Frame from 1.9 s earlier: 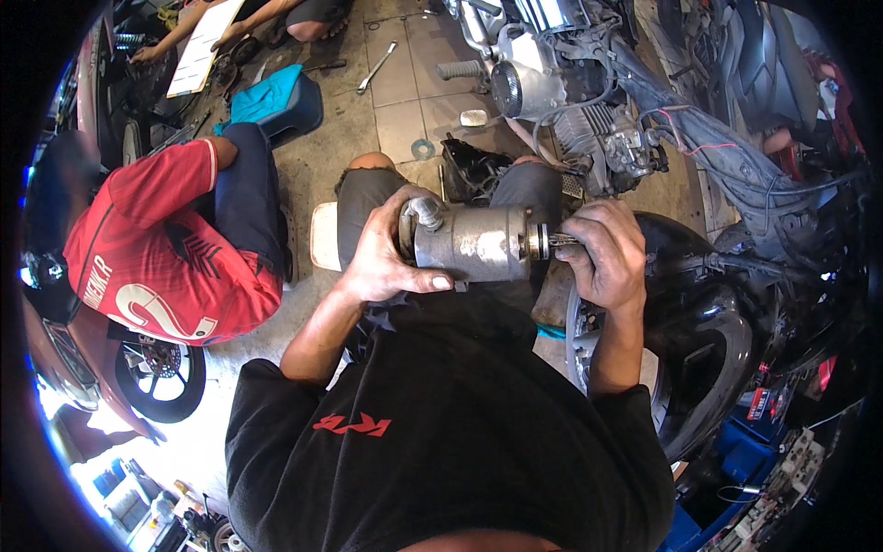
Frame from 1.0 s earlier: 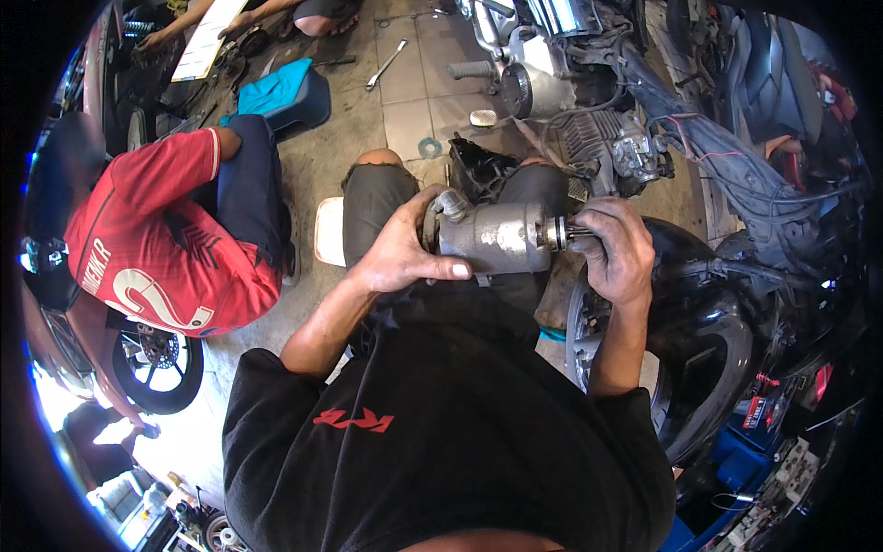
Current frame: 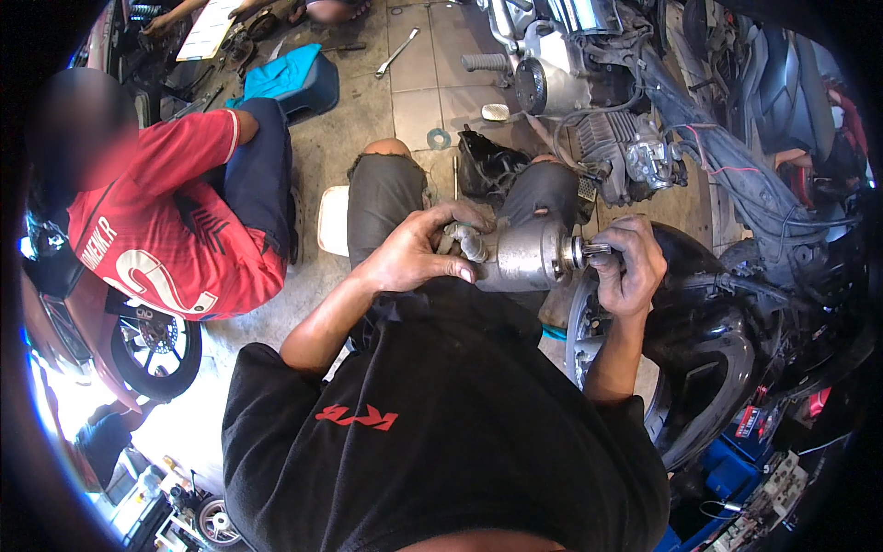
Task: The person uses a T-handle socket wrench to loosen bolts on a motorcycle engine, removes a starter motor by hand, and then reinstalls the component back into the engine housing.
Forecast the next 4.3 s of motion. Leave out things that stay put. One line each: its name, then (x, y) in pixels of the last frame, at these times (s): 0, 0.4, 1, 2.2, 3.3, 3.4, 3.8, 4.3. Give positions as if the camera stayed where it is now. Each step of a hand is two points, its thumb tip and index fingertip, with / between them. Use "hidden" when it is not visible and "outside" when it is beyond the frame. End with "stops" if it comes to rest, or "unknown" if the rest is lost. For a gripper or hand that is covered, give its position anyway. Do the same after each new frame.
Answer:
cylindrical metal starter motor with cable: (524, 257) (523, 256) (540, 241) (540, 240) (529, 270) (534, 272) (552, 272) (579, 269)
left hand: (475, 282)/(482, 227) (465, 254)/(488, 229) (478, 247)/(494, 246) (467, 291)/(480, 242) (458, 282)/(475, 248) (455, 268)/(471, 241) (443, 236)/(450, 208) (400, 222)/(451, 219)
right hand: (586, 251)/(604, 236) (600, 219)/(599, 218) (596, 223)/(551, 205) (572, 233)/(547, 201) (586, 285)/(543, 189) (590, 297)/(551, 188) (624, 299)/(587, 181) (645, 306)/(621, 187)

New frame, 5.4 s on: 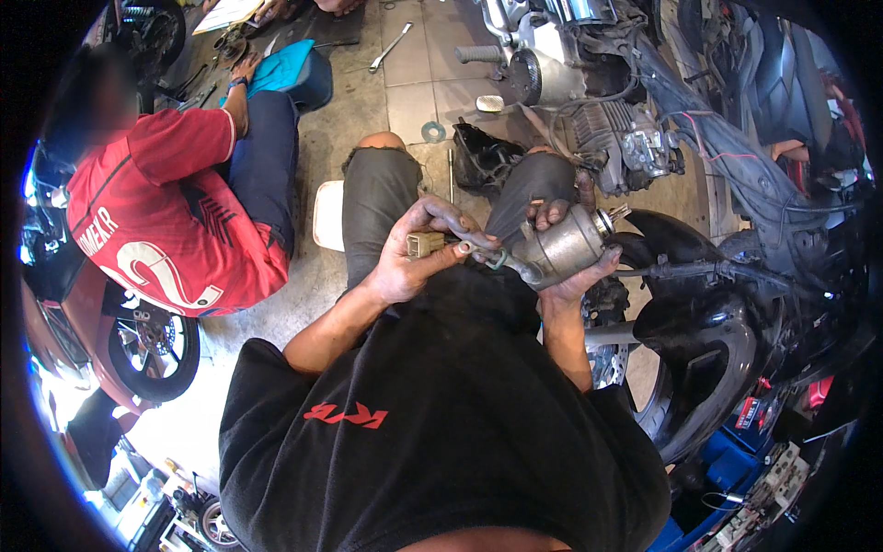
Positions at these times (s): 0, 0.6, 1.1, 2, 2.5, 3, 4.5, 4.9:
cylindrical metal starter motor with cable: (560, 248) (566, 264) (568, 291) (561, 266) (564, 270) (569, 279) (591, 288) (593, 282)
left hand: (466, 251)/(455, 226) (493, 280)/(476, 241) (520, 289)/(511, 266) (499, 262)/(501, 244) (497, 247)/(500, 236) (510, 264)/(514, 249) (483, 292)/(459, 255) (469, 283)/(448, 252)
right hand: (628, 256)/(582, 178) (607, 284)/(603, 197) (551, 354)/(628, 260) (547, 337)/(624, 234) (555, 342)/(620, 240) (608, 333)/(623, 230) (655, 293)/(608, 235) (647, 299)/(613, 232)

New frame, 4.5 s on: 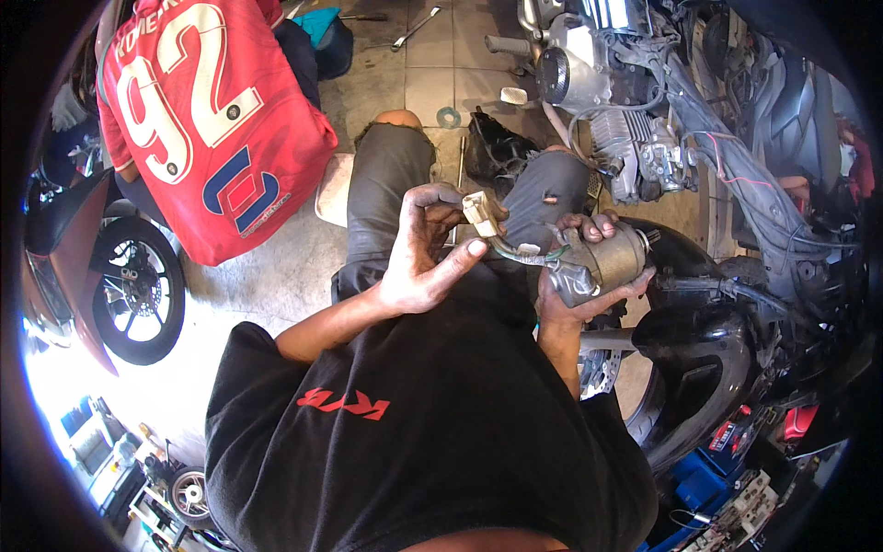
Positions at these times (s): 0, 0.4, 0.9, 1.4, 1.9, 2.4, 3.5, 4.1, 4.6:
cylindrical metal starter motor with cable: (597, 264) (601, 255) (595, 250) (575, 234) (586, 223) (589, 224) (529, 221) (493, 230) (443, 202)
left hand: (481, 246)/(463, 200) (468, 235)/(452, 193) (455, 239)/(495, 218) (471, 202)/(461, 166) (464, 175)/(477, 152) (462, 175)/(475, 152) (460, 214)/(471, 175) (413, 157)/(444, 160) (395, 173)/(408, 184)
right hand: (660, 286)/(618, 218) (652, 290)/(624, 216) (646, 285)/(618, 210) (631, 235)/(587, 203) (642, 232)/(598, 198) (646, 252)/(609, 191) (574, 228)/(523, 198) (529, 221)/(479, 206) (501, 275)/(546, 249)

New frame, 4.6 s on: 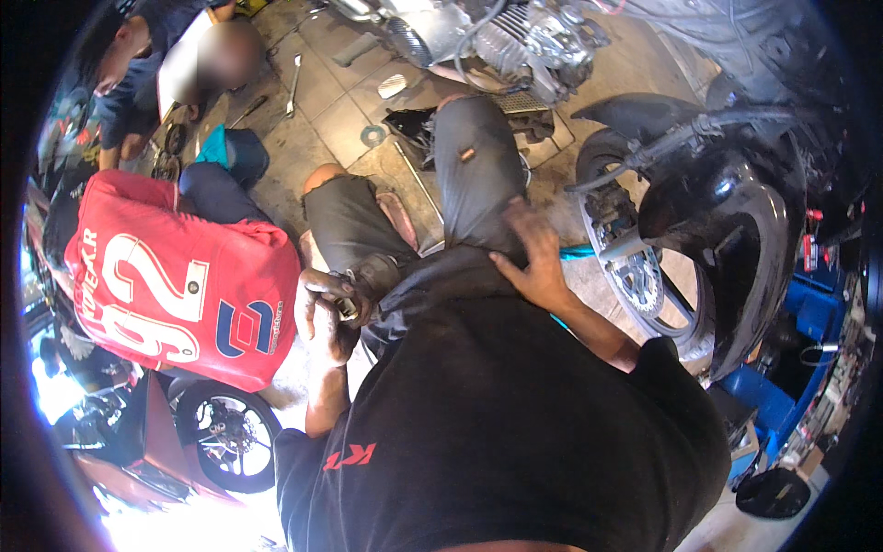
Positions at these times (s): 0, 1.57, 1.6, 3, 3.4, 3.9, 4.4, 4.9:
cylindrical metal starter motor with cable: (373, 283) (382, 268) (382, 268) (382, 260) (359, 266) (351, 273) stops
left hand: (317, 305)/(339, 289) (337, 242)/(349, 254) (337, 243)/(349, 254) (318, 246)/(342, 252) (304, 252)/(333, 262) (302, 247)/(330, 264) (298, 246)/(326, 260) (295, 248)/(325, 266)
right hand: (493, 258)/(514, 209) (517, 256)/(523, 254) (515, 250)/(522, 247) (521, 158)/(521, 157) (526, 142)/(522, 139) (506, 122)/(504, 121) (508, 137)/(506, 136) (510, 149)/(510, 146)

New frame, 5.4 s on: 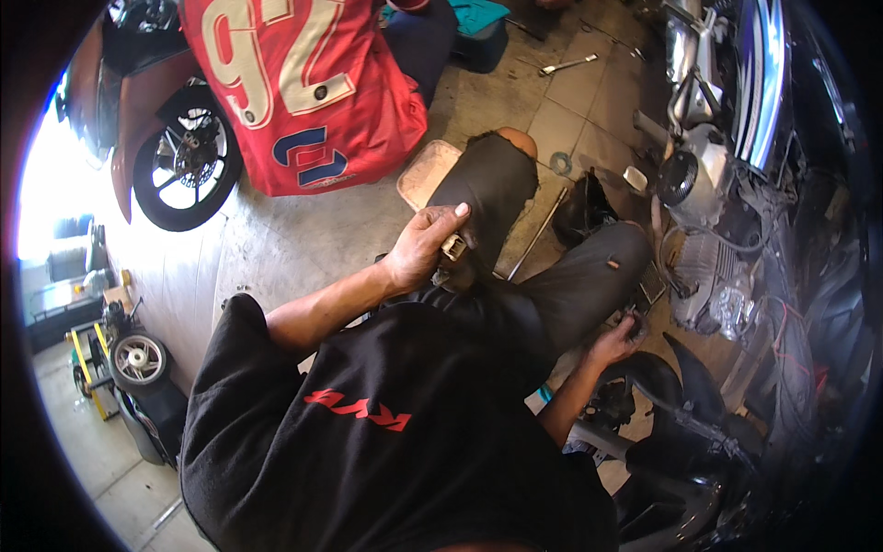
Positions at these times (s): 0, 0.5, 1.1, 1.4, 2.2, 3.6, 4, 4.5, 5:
cylindrical metal starter motor with cable: (455, 273) (446, 276) (444, 276) (445, 276) (441, 267) (450, 251) (499, 236) (496, 207) (558, 271)
small thin metal pin: hidden (486, 253) (460, 247) hidden hidden hidden hidden hidden hidden
left hand: (461, 203)/(461, 246) (464, 212)/(464, 244) (465, 214)/(455, 239) (467, 219)/(451, 243) (452, 199)/(451, 223) (350, 149)/(399, 156) (481, 231)/(479, 165) (487, 153)/(535, 179) (575, 239)/(583, 210)
right hand: (626, 315)/(635, 309) (484, 273)/(492, 261) (470, 260)/(476, 246) (469, 261)/(473, 247) (457, 242)/(457, 228) (450, 275)/(480, 238) (476, 256)/(532, 229) (590, 288)/(637, 277) (564, 316)/(624, 308)

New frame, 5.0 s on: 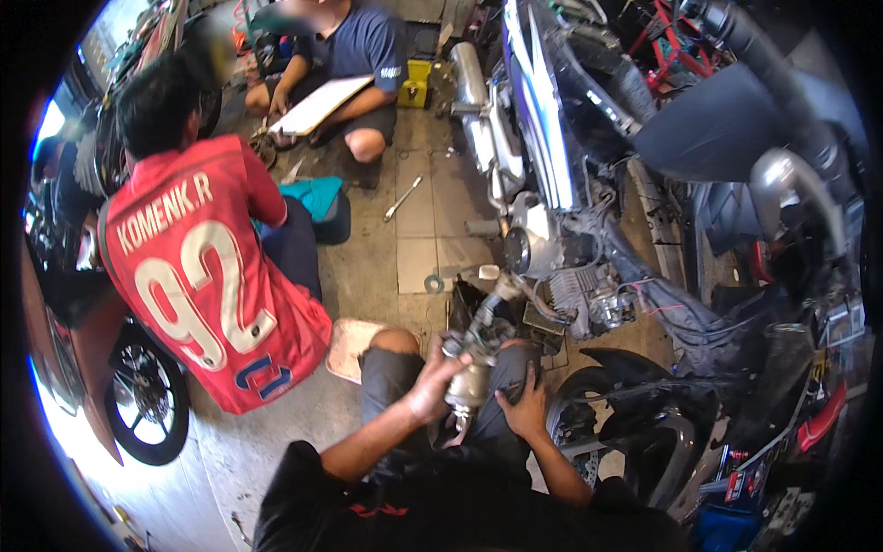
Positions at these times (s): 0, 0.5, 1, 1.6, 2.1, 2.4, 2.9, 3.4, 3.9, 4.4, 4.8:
cylindrical metal starter motor with cable: (469, 378) (455, 488) hidden hidden (797, 468) (829, 374) (829, 271) (800, 181) (776, 144) (757, 111) (714, 70)
left hand: (466, 358)/(463, 334) (448, 459)/(406, 387) unknown
right hand: (499, 395)/(535, 363) (481, 496)/(511, 447) outside/(527, 547) outside (702, 541)/(694, 540) (746, 469)/(741, 466) (810, 245)/(803, 243) (761, 140)/(752, 141) (696, 88)/(687, 87) (681, 78)/(671, 79) (724, 84)/(695, 64)

